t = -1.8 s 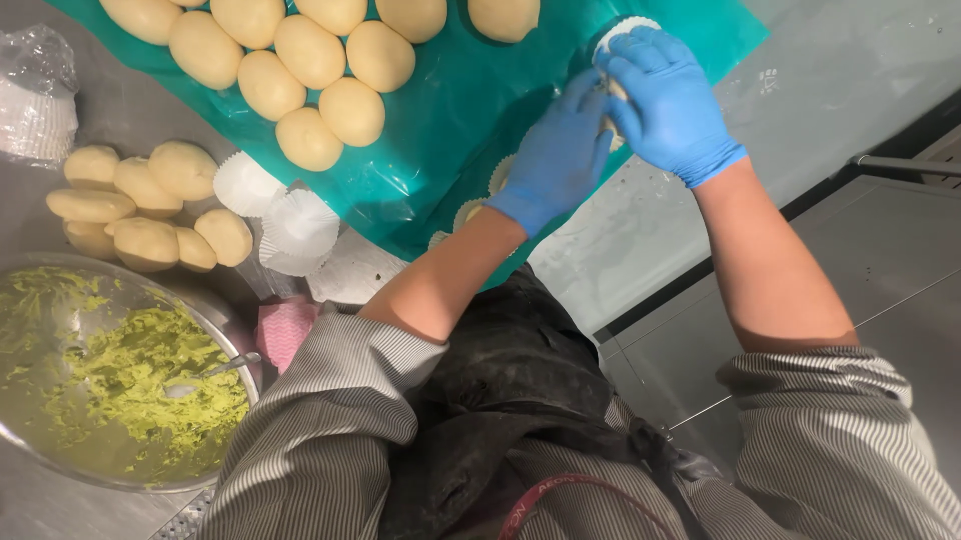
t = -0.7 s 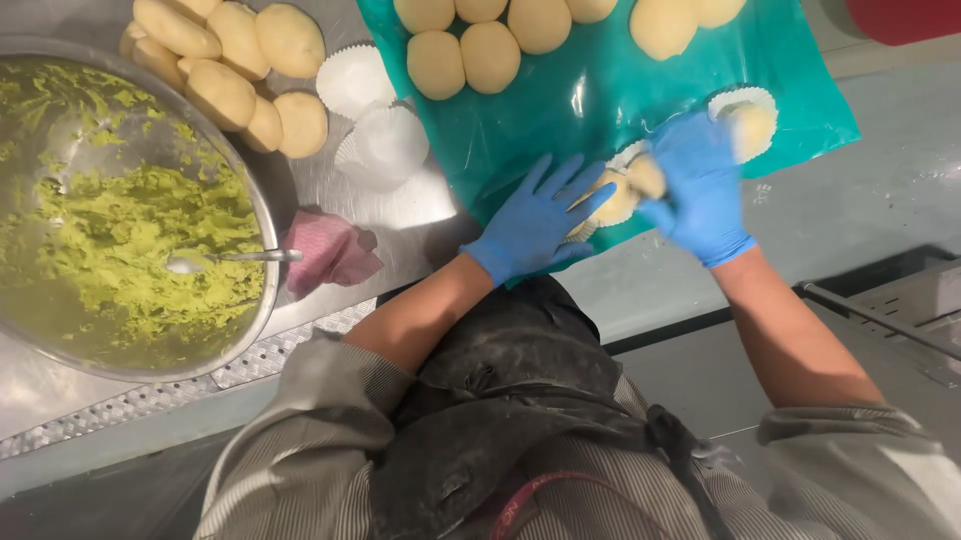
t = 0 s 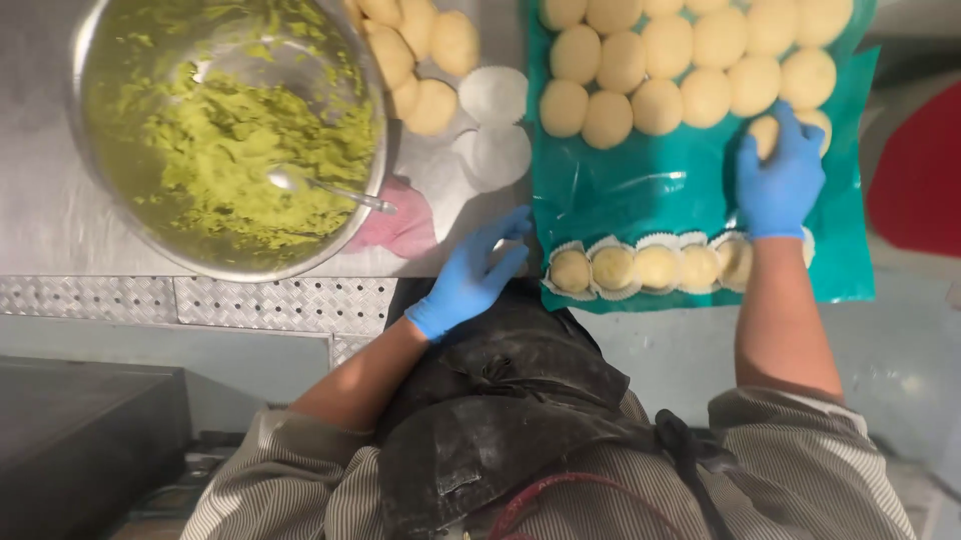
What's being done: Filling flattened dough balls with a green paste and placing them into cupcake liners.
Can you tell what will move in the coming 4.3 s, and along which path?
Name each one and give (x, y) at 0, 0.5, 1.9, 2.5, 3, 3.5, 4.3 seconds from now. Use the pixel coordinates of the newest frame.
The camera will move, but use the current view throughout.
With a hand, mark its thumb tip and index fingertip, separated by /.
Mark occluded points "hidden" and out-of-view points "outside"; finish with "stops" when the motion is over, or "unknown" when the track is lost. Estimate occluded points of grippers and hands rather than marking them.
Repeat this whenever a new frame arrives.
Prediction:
pale dough ball: (809, 132) (784, 153) (549, 272) (553, 278) (531, 273) (498, 274) (465, 298)
left hand: (516, 255)/(523, 211) (493, 241)/(505, 212) (504, 287)/(523, 243) (529, 286)/(516, 228) (504, 279)/(505, 244) (474, 271)/(477, 240) (438, 302)/(433, 278)
right hand: (748, 141)/(779, 103) (765, 157)/(813, 115) (536, 288)/(556, 225) (569, 262)/(574, 246) (542, 266)/(553, 236) (483, 302)/(504, 226) (470, 326)/(471, 269)

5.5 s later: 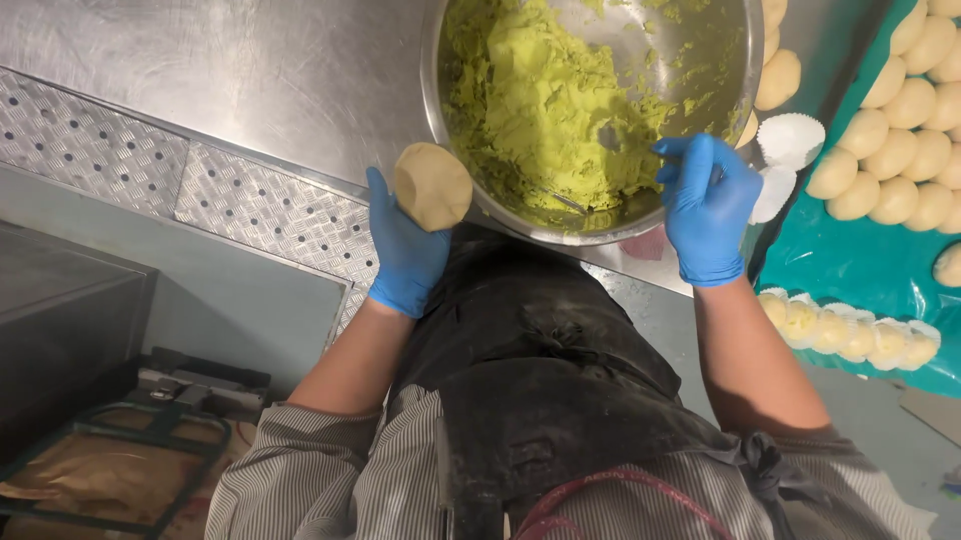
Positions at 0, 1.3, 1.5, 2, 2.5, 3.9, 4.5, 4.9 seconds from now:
pale dough ball: (432, 186) (440, 185) (440, 187) (420, 175) (534, 164) (695, 259) (694, 283) (685, 303)
metal spoon: (649, 147) (472, 153) (479, 163) (572, 153) (607, 191) (549, 132) stops
left hand: (368, 168)/(412, 156) (368, 170)/(426, 151) (365, 174)/(426, 153) (341, 172)/(393, 143) (525, 150)/(548, 105) (687, 271)/(710, 216) (694, 287)/(721, 257) (689, 297)/(726, 267)
right hand: (693, 128)/(657, 150) (487, 134)/(487, 147) (500, 138)/(489, 156) (636, 144)/(605, 163) (691, 225)/(642, 240) (717, 283)/(748, 225) (727, 328)/(746, 291) (697, 338)/(715, 312)

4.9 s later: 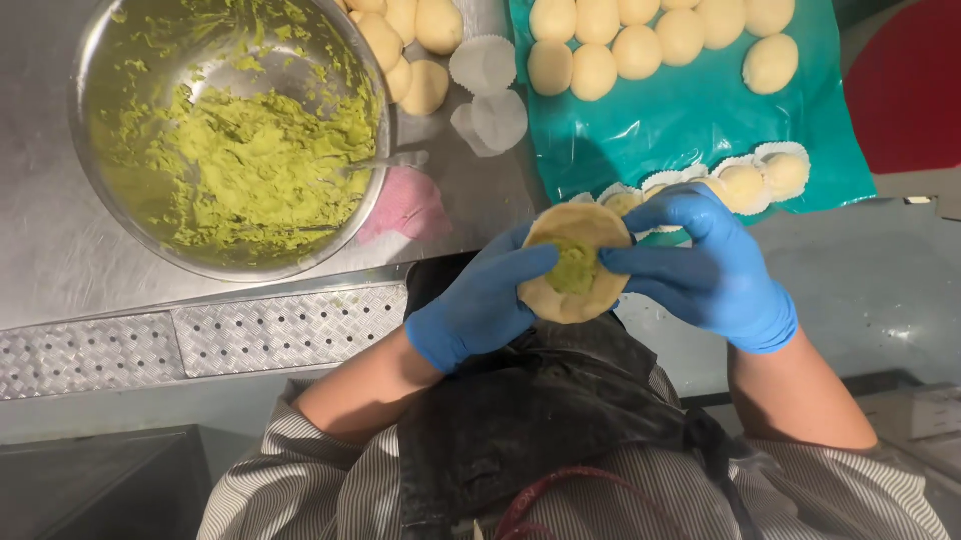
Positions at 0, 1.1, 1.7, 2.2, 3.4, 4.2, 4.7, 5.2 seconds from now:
pale dough ball: (574, 262) (562, 259) (566, 261) (559, 296) (573, 257) (580, 256) (578, 290) (581, 258)
left hand: (552, 260)/(595, 214) (574, 254)/(591, 221) (566, 250)/(589, 216) (599, 289)/(591, 205) (584, 247)/(612, 197) (578, 239)/(614, 203) (593, 254)/(635, 246) (584, 248)/(617, 218)
right hand: (614, 288)/(611, 258) (604, 273)/(605, 263) (608, 249)/(610, 209) (598, 292)/(590, 258) (618, 250)/(621, 232) (620, 249)/(626, 233) (603, 276)/(611, 241) (608, 284)/(613, 274)

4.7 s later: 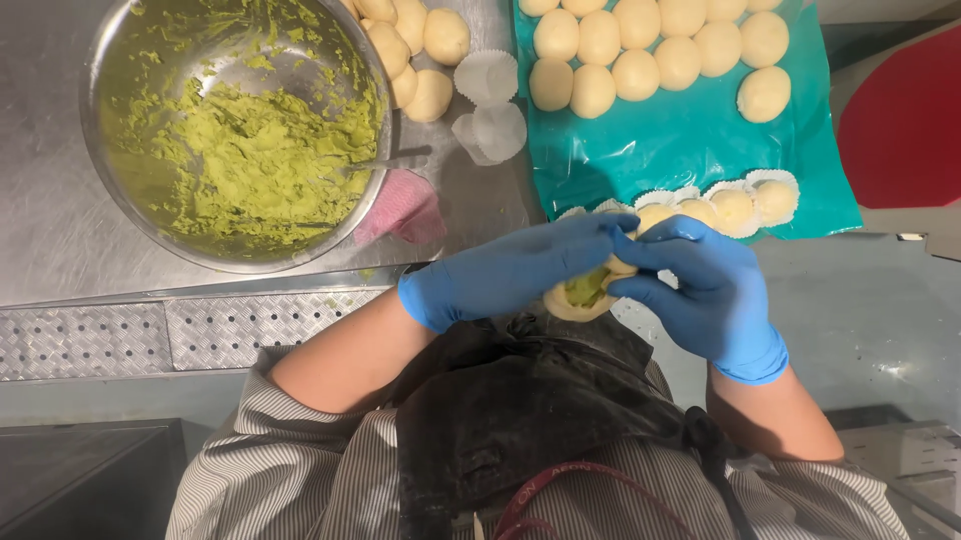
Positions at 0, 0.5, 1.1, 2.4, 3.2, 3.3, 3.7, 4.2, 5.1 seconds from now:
pale dough ball: (584, 288) (589, 257) (592, 249) (585, 296) (576, 282) (580, 288) (570, 305) (699, 272) (568, 249)
left hand: (602, 251)/(643, 247) (592, 247)/(626, 218) (596, 236)/(627, 206) (577, 271)/(627, 217) (555, 175)/(660, 197) (559, 178)/(661, 201) (565, 173)/(671, 192) (403, 205)/(392, 177) (502, 195)/(605, 171)
right hand: (609, 277)/(619, 241) (614, 285)/(619, 275) (621, 253)/(631, 231) (599, 320)/(611, 265) (576, 301)/(589, 270) (578, 305)/(604, 282) (567, 332)/(589, 297) (738, 214)/(727, 243) (546, 279)/(592, 219)

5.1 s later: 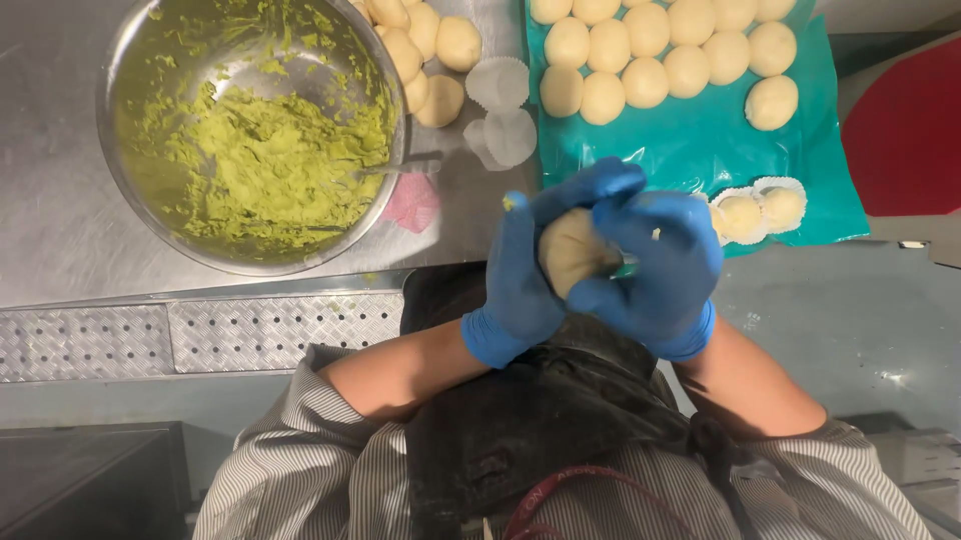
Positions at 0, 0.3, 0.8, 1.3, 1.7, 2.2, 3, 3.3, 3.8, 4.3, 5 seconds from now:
pale dough ball: (578, 252) (619, 254) (630, 254) (619, 269) (605, 281) (728, 242) (658, 184) (666, 179) (640, 149) (589, 178) (567, 195)
white paper cupcake liner: (500, 138) (500, 138) (500, 138) (500, 138) (500, 138) (496, 134) (609, 190) (630, 176) (631, 145) (586, 179) (567, 193)
left hand: (513, 197)/(618, 174) (586, 221)/(632, 152) (602, 221)/(636, 167) (560, 182)/(655, 187) (581, 180)/(672, 219) (497, 126)/(477, 95) (581, 187)/(592, 175) (587, 164)/(604, 158) (601, 158)/(600, 134) (591, 266)/(595, 230) (559, 259)/(558, 220)
right hand: (555, 281)/(601, 221) (641, 237)/(635, 243) (641, 231)/(641, 240) (629, 244)/(634, 253) (598, 287)/(620, 279) (793, 223)/(708, 225) (630, 196)/(637, 158) (645, 185)/(652, 155) (641, 168)/(643, 118) (586, 181)/(583, 152) (570, 107)/(593, 56)

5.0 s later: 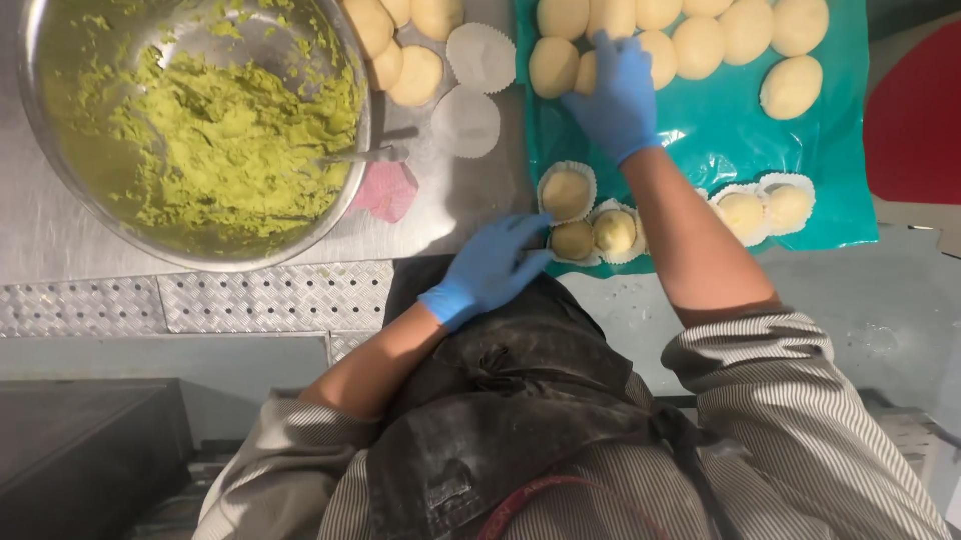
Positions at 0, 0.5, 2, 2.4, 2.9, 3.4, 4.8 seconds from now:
pale dough ball: (598, 72) (620, 144) (589, 262) (590, 264) (578, 278) (565, 291) (570, 281)
left hand: (547, 258)/(548, 215) (504, 251)/(502, 203) (555, 257)/(553, 212) (559, 263)/(557, 225) (557, 259)/(559, 228) (561, 273)/(572, 243) (559, 288)/(551, 232)
right hand: (568, 87)/(594, 31) (619, 123)/(645, 107) (613, 221)/(609, 210) (608, 235)/(612, 209) (576, 258)/(587, 216) (566, 267)/(573, 240) (601, 242)/(602, 232)

